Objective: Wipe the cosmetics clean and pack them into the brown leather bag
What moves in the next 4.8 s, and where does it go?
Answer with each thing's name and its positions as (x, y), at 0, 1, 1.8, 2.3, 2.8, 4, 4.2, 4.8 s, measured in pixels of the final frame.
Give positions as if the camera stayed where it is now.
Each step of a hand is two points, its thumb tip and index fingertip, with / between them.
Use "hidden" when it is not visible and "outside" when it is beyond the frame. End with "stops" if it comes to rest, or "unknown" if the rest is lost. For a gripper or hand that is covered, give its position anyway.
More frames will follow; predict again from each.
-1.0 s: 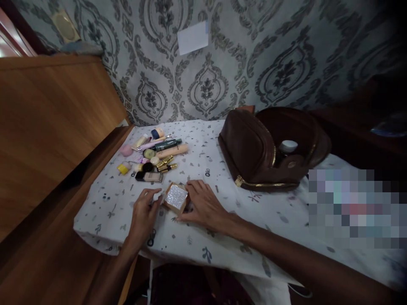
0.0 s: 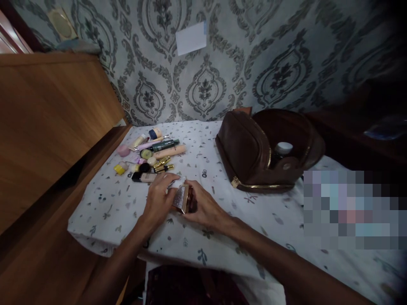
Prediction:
crumpled white wipe: (176, 183) (182, 195) (164, 202) (180, 190) (166, 204) (175, 183) (167, 193) (171, 206)
left hand: (172, 186)/(181, 179) (172, 196)/(187, 190) (156, 205)/(166, 197) (170, 192)/(184, 185) (157, 206)/(171, 196) (166, 185)/(180, 179) (161, 194)/(173, 188) (166, 209)/(178, 197)
right hand: (181, 212)/(181, 186) (182, 212)/(183, 182) (180, 211)/(182, 181) (181, 212)/(181, 180) (181, 210)/(185, 176) (182, 211)/(182, 182) (181, 211)/(183, 182) (185, 189)/(187, 184)

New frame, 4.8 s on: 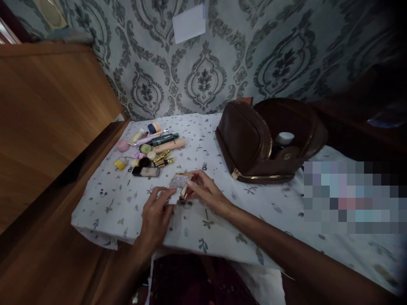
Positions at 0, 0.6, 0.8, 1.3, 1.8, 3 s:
glittery square bottle with gold trim: (181, 186) (182, 181) (183, 178) (192, 179) (196, 190) (198, 203)
crumpled white wipe: (172, 198) (166, 188) (171, 189) (178, 195) (167, 187) (171, 187)
left hand: (167, 201)/(178, 190) (160, 191)/(167, 180) (166, 193)/(173, 181) (177, 194)/(182, 184) (171, 176)/(169, 178) (181, 178)/(175, 177)
right hand: (186, 181)/(187, 177) (190, 179)/(187, 172) (191, 177)/(189, 171) (195, 171)/(191, 168) (194, 177)/(187, 174) (195, 212)/(179, 168)

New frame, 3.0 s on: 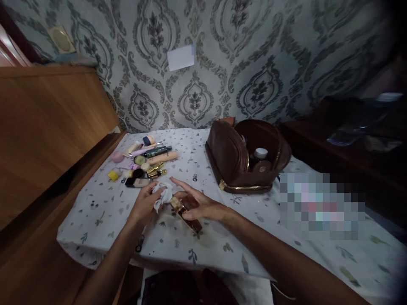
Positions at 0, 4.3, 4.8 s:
glittery square bottle with gold trim: (187, 212) (241, 140) hidden
right hand: (184, 219)/(171, 179) (252, 143)/(246, 140) (256, 126)/(253, 130)

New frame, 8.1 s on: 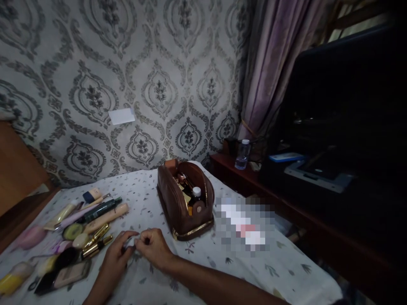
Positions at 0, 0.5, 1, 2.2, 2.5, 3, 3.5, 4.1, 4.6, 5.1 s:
crumpled white wipe: (132, 242) (130, 242) (133, 241) (132, 241) (124, 242) (17, 282) hidden hidden hidden hidden
beige foundation bottle with black cap: (65, 276) (65, 276) (65, 276) (65, 276) (65, 276) (65, 276) (65, 276) (74, 272) (80, 279) (106, 278)
left hand: (133, 245)/(137, 238) (133, 244)/(138, 236) (134, 243)/(139, 236) (129, 248)/(137, 239) (121, 243)/(128, 235) (16, 285)/(32, 269) (25, 303)/(49, 278) (41, 297)/(66, 266) (64, 290)/(77, 273) (99, 284)/(103, 274)
right hand: (137, 242)/(145, 249) (137, 242)/(145, 249) (136, 240)/(145, 247) (127, 241)/(144, 246) (126, 243)/(143, 249) (130, 242)/(143, 251) (130, 242)/(144, 249) (132, 242)/(144, 250) (135, 245)/(145, 252) (133, 245)/(145, 254)

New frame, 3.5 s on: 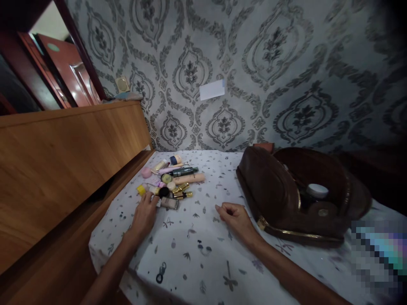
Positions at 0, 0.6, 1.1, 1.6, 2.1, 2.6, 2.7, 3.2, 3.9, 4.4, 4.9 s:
crumpled white wipe: hidden hidden hidden hidden (207, 223) (210, 223) (215, 223) (232, 223) (209, 203) (207, 199) (207, 200)
beige foundation bottle with black cap: (168, 203) (170, 204) (172, 211) (189, 220) (217, 219) (218, 218) (222, 214) (226, 213) (225, 213) stops
left hand: (151, 205)/(160, 199) (158, 207)/(167, 198) (165, 211)/(170, 206) (186, 221)/(187, 217) (222, 209)/(216, 212) (229, 211)/(221, 211) unknown
right hand: (216, 205)/(228, 219) (217, 206)/(228, 219) (218, 211)/(228, 222) (217, 210)/(229, 223) (223, 201)/(218, 210) (215, 241)/(220, 199) (219, 232)/(222, 203) (223, 232)/(222, 212) (228, 224)/(227, 203) stops

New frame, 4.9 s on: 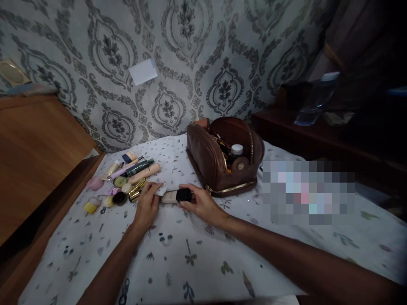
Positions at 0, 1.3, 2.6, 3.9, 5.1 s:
crumpled white wipe: (161, 190) (175, 208) (143, 209) (170, 212) (144, 219)
beige foundation bottle with black cap: (177, 197) (178, 196) (169, 201) (176, 201) (167, 206)
left hand: (155, 194)/(164, 184) (164, 209)/(179, 201) (134, 212)/(147, 205) (158, 216)/(176, 212) (141, 221)/(149, 215)
right hand: (180, 203)/(177, 188) (179, 196)/(174, 190) (175, 205)/(172, 196) (177, 210)/(172, 191) (174, 206)/(171, 192)

